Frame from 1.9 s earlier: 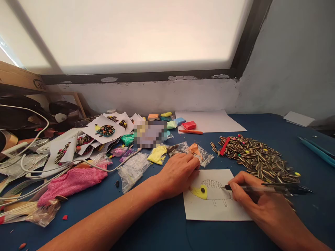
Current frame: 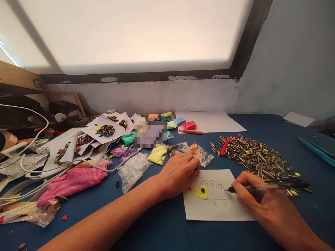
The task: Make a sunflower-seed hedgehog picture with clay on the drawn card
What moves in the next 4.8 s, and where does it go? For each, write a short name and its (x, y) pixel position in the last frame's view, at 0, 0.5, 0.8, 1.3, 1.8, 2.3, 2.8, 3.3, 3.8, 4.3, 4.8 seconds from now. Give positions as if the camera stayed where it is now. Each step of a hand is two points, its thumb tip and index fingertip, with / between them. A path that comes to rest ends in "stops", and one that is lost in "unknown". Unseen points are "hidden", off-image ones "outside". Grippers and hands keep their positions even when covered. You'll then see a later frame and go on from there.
black and clear ballpoint pen: (267, 187) (277, 187) (261, 198) (254, 194) (250, 194) (251, 195) (251, 196) (253, 195) (253, 196) (257, 194) (257, 195)
left hand: (197, 170)/(195, 172) (196, 170)/(197, 170) (196, 170)/(201, 170) (197, 170)/(204, 169) stops
right hand: (234, 183)/(237, 196) (235, 180)/(239, 194) (224, 187)/(224, 196) (222, 186)/(223, 200) (219, 186)/(221, 200) (219, 186)/(220, 198) (220, 188)/(222, 201) (221, 186)/(222, 199) (221, 187)/(224, 200) stops

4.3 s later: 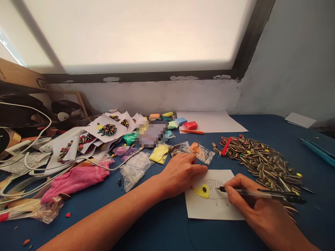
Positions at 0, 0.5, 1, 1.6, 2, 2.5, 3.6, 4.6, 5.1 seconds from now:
black and clear ballpoint pen: (260, 194) (259, 194) (265, 193) (262, 193) (261, 193) (263, 191) (265, 190) (266, 188) (267, 187)
right hand: (226, 185)/(229, 198) (225, 186)/(227, 198) (228, 184)/(231, 196) (228, 185)/(230, 197) (229, 186)/(232, 198) (229, 184)/(233, 197) (233, 184)/(237, 197) (236, 184)/(239, 197) (238, 184)/(242, 198)

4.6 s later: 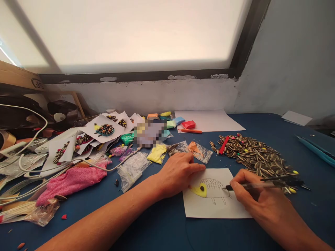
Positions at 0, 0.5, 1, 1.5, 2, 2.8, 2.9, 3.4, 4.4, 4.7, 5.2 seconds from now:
black and clear ballpoint pen: (263, 185) (263, 185) (265, 183) (265, 183) (265, 193) (250, 193) (251, 194) (257, 192) stops
right hand: (233, 182)/(236, 195) (235, 182)/(239, 196) (235, 181)/(239, 195) (236, 182)/(239, 196) (228, 185)/(232, 198) (220, 187)/(221, 199) (220, 187)/(222, 200) (224, 185)/(227, 199) (226, 184)/(230, 198) (224, 185)/(227, 199) (226, 185)/(230, 200)

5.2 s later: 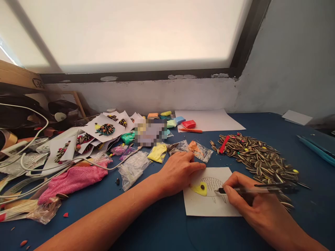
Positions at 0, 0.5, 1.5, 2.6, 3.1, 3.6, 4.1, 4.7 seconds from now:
black and clear ballpoint pen: (256, 190) (257, 188) (262, 186) (270, 188) (271, 195) (269, 195) (277, 194) (273, 194)
right hand: (227, 184)/(230, 199) (228, 184)/(231, 197) (231, 182)/(235, 195) (235, 182)/(239, 196) (235, 186)/(239, 199) (234, 186)/(238, 199) (239, 186)/(241, 200) (235, 185)/(240, 199)

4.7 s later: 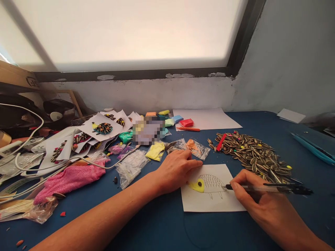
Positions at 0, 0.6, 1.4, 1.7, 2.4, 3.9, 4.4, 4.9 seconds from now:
black and clear ballpoint pen: (267, 189) (270, 186) (277, 188) (264, 197) (251, 198) (258, 196) stops
left hand: (195, 165)/(200, 167) (195, 165)/(200, 166) (195, 165)/(200, 167) (194, 165)/(203, 160) (193, 166)/(202, 160) (194, 165)/(201, 161) (194, 165)/(200, 165) (194, 165)/(200, 164)
right hand: (232, 181)/(236, 195) (236, 181)/(240, 194) (236, 180)/(239, 193) (224, 186)/(226, 198) (217, 190)/(217, 198) (221, 186)/(223, 198) (221, 186)/(223, 197) (222, 187)/(225, 200)

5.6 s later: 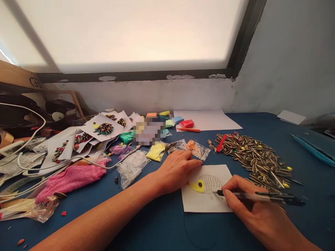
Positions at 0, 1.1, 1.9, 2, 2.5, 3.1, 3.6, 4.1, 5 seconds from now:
black and clear ballpoint pen: (258, 197) (260, 195) (260, 194) (260, 194) (260, 195) (260, 195) (267, 192) (261, 193) (267, 192)
right hand: (224, 187)/(227, 201) (225, 186)/(228, 198) (228, 186)/(231, 200) (228, 187)/(231, 201) (227, 187)/(229, 201) (226, 188)/(230, 201) (230, 185)/(234, 198) (227, 184)/(231, 199) (233, 184)/(235, 196)

